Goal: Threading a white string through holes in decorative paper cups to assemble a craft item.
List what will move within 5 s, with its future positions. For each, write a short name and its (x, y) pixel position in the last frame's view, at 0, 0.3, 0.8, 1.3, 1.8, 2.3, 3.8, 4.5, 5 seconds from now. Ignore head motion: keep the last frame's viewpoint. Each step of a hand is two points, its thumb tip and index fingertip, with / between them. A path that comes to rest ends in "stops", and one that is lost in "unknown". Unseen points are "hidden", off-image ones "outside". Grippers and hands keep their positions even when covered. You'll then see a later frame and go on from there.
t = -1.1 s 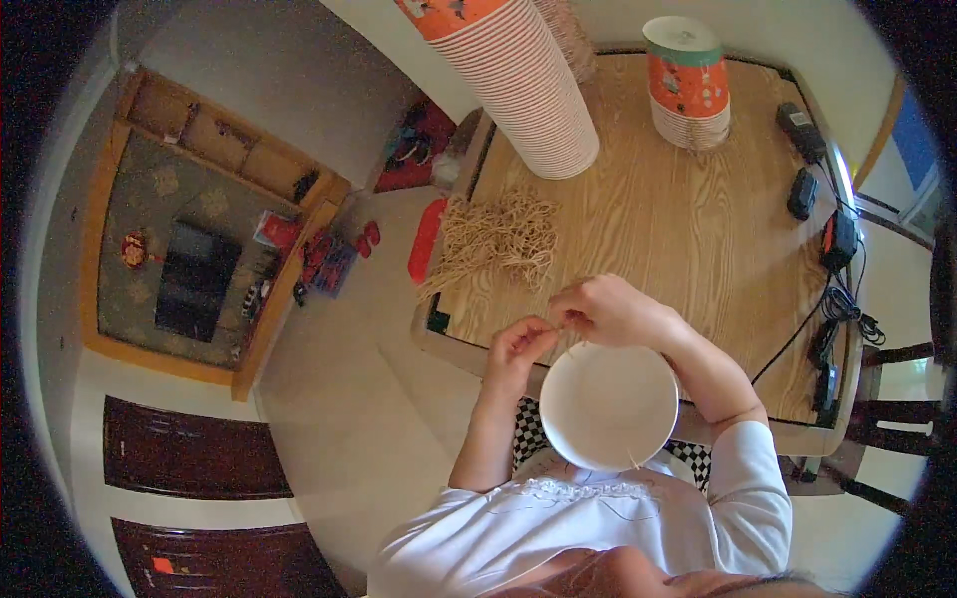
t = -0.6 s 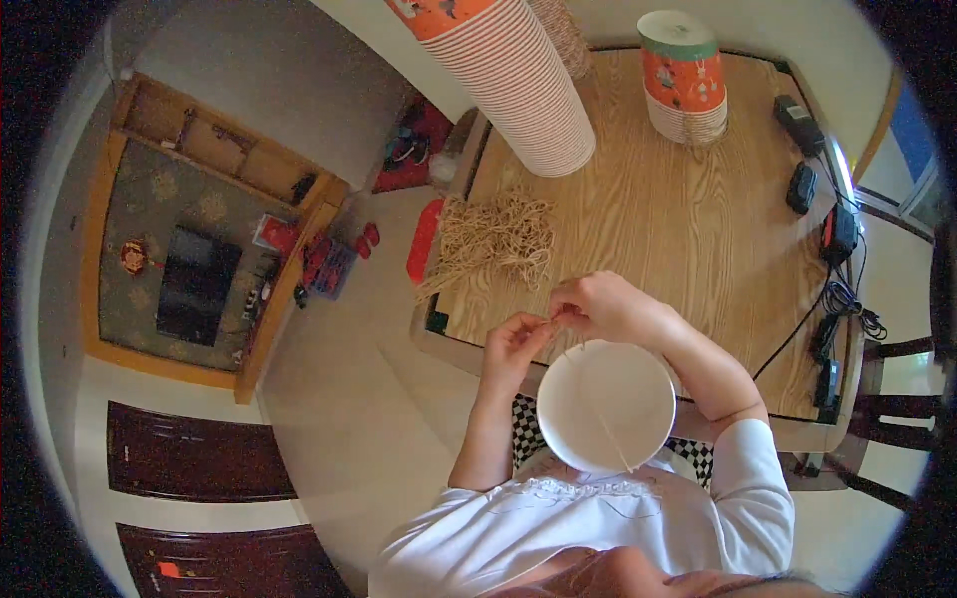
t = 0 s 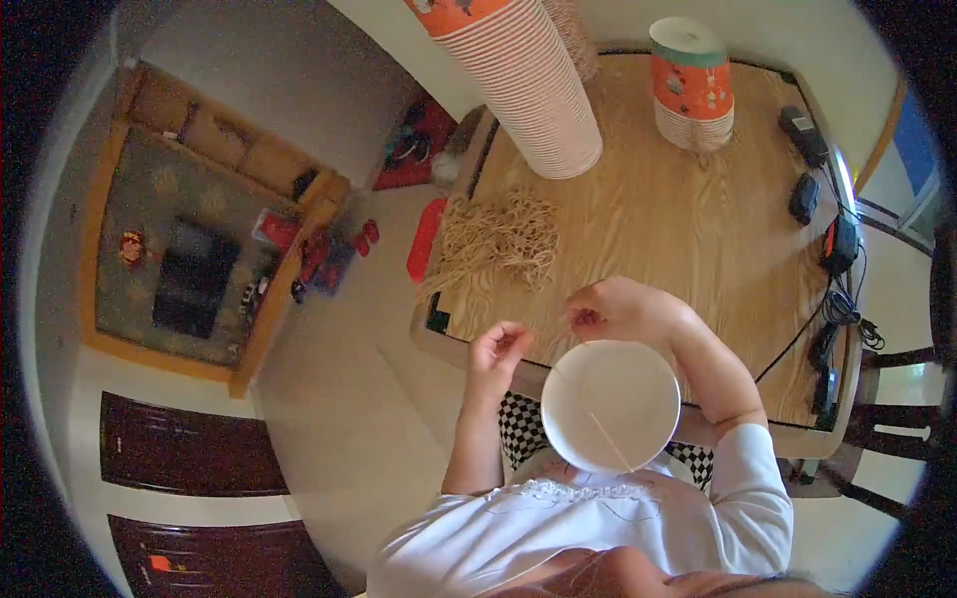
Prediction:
orange patterned paper cup with white inside: (610, 405) (604, 406) (585, 398) (589, 395) (583, 390) (581, 389) (566, 411) stops
left hand: (525, 335)/(523, 329) (565, 342)/(565, 334) (569, 328)/(569, 327) (573, 321)/(570, 317) (568, 330)/(569, 325) (567, 327)/(569, 324) (559, 335)/(559, 332) (570, 354)/(571, 347) (526, 330)/(531, 318)
right hand: (582, 334)/(583, 326) (578, 342)/(577, 328) (579, 333)/(573, 322) (572, 328)/(564, 320) (574, 330)/(562, 322) (573, 328)/(564, 323) (579, 356)/(570, 355) (576, 354)/(568, 351) (582, 322)/(575, 315)

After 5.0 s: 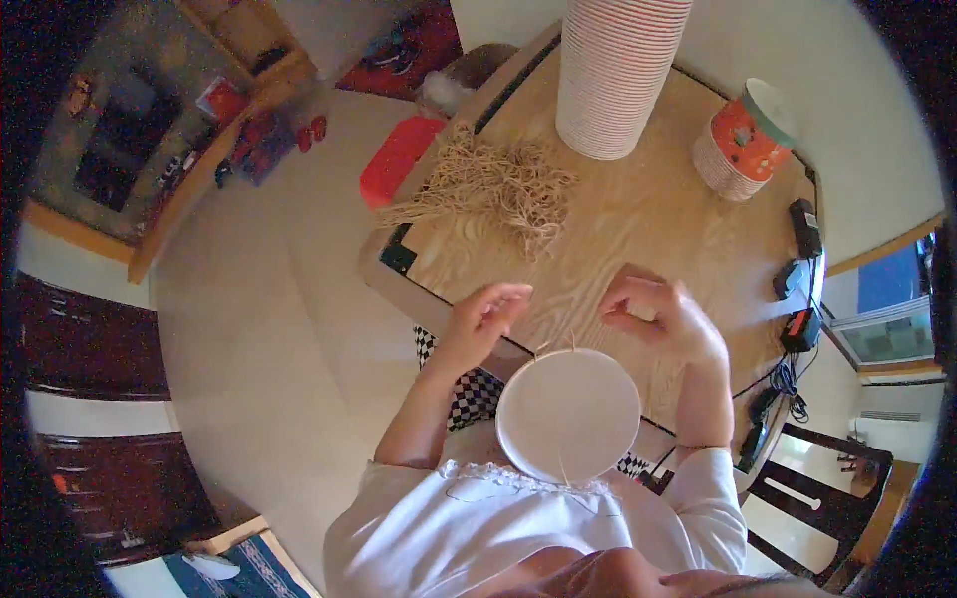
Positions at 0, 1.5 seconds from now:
orange patterned paper cup with white inside: (568, 414) (576, 340)
thin off-white string: (540, 359) (604, 333)
left hand: (521, 306)/(526, 293) (498, 354)/(532, 334)
right hand: (607, 326)/(604, 317) (657, 304)/(652, 252)

